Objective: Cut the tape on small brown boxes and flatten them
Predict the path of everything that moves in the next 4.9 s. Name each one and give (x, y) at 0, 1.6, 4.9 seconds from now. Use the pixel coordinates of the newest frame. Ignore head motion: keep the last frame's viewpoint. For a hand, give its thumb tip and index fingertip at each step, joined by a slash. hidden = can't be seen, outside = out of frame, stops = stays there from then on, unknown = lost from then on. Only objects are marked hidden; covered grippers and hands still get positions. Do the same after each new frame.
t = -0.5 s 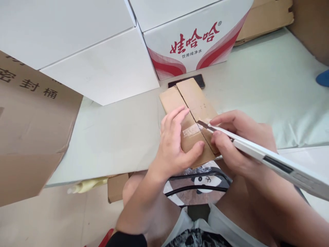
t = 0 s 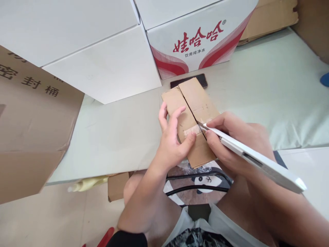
small brown cardboard box: (191, 120) (182, 125) hidden
white utility knife: (252, 156) (210, 117) (212, 126)
left hand: (199, 133)/(186, 110) (189, 153)/(173, 144) unknown
right hand: (209, 131)/(208, 130) (211, 127)/(209, 115) (231, 109)/(225, 108)

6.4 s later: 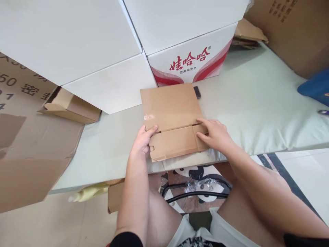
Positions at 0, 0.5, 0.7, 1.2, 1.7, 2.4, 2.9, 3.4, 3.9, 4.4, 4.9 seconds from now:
small brown cardboard box: (174, 120) (144, 77) (161, 86) (174, 113) hidden hidden hidden hidden hidden (236, 44) (236, 44)
small brown cardboard box: (72, 107) (72, 107) (72, 107) (72, 107) (72, 107) (72, 107) (72, 107) (74, 107) (110, 137) (168, 143) (176, 141)
left hand: (159, 125)/(155, 123) (156, 125)/(153, 120) (157, 130)/(153, 120) (132, 122)/(131, 118) (143, 124)/(138, 122) (132, 120)/(131, 131) (112, 140)/(105, 134) (83, 148)/(83, 146) (36, 176)/(37, 176) (130, 116)/(129, 116) (135, 123)/(136, 115)
right hand: (198, 131)/(198, 119) (200, 124)/(200, 113) (204, 123)/(199, 118) (207, 124)/(200, 121) unknown

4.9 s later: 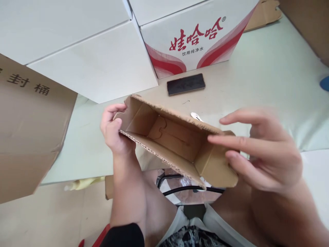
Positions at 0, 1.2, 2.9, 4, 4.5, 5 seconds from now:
small brown cardboard box: (174, 141) (175, 137) (180, 120) (175, 131) (201, 141) (205, 142)
white utility knife: (197, 118) hidden hidden (208, 112) hidden hidden
left hand: (122, 120)/(124, 109) (140, 116)/(130, 105) (160, 125)/(158, 130) (166, 134)/(167, 116) (198, 147)/(186, 109) (205, 149)/(183, 108)
right hand: (223, 148)/(207, 146) (201, 142)/(190, 135) (195, 153)/(188, 138) (208, 124)/(207, 120) unknown

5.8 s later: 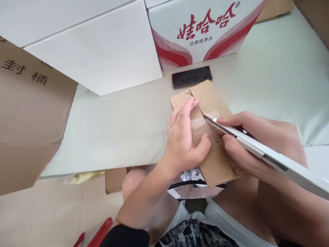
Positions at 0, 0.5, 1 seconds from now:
small brown cardboard box: (208, 132) (208, 131) (214, 136)
white utility knife: (267, 156) (274, 158) outside
left hand: (207, 135)/(200, 98) (206, 133)/(201, 98) (209, 135)/(208, 120)
right hand: (226, 134)/(218, 131) (223, 137)/(217, 135) (237, 125)/(234, 108)

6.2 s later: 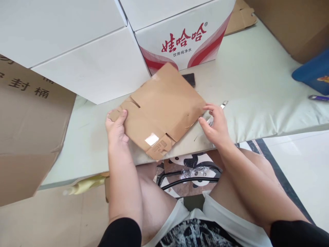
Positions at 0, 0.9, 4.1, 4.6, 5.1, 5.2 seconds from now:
small brown cardboard box: (160, 111) (328, 87) (218, 20) stops
small brown cardboard box: hidden hidden (141, 124) (147, 121) (150, 118) (148, 123)
left hand: (127, 110)/(115, 113) (126, 112)/(126, 114) (113, 129)/(118, 144) (95, 127)/(107, 137) (104, 115)/(119, 118) (111, 114)/(114, 112)
right hand: (201, 118)/(203, 110) outside (186, 122)/(177, 106) (175, 124)/(164, 108) (172, 121)/(172, 92) (179, 122)/(172, 109)

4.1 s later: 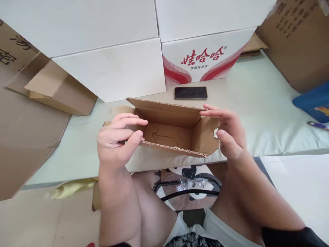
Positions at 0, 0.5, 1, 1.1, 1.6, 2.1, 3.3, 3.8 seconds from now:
small brown cardboard box: (170, 128) (172, 126) (174, 124) (173, 128) (161, 117) (177, 118) (179, 124) (182, 124)
white utility knife: (225, 128) (225, 128) (225, 128) (225, 128) (225, 128) (225, 128) (228, 112) (242, 134)
left hand: (141, 130)/(143, 146) (122, 126)/(132, 137) (129, 115)/(140, 119) (138, 115)/(137, 112) (127, 113)/(131, 111) unknown
right hand: (215, 132)/(205, 116) (197, 132)/(190, 116) (197, 129)/(202, 102) (206, 131)/(198, 117) (201, 125)/(194, 113) (193, 147)/(186, 127) (225, 117)/(220, 115) (240, 130)/(228, 122)

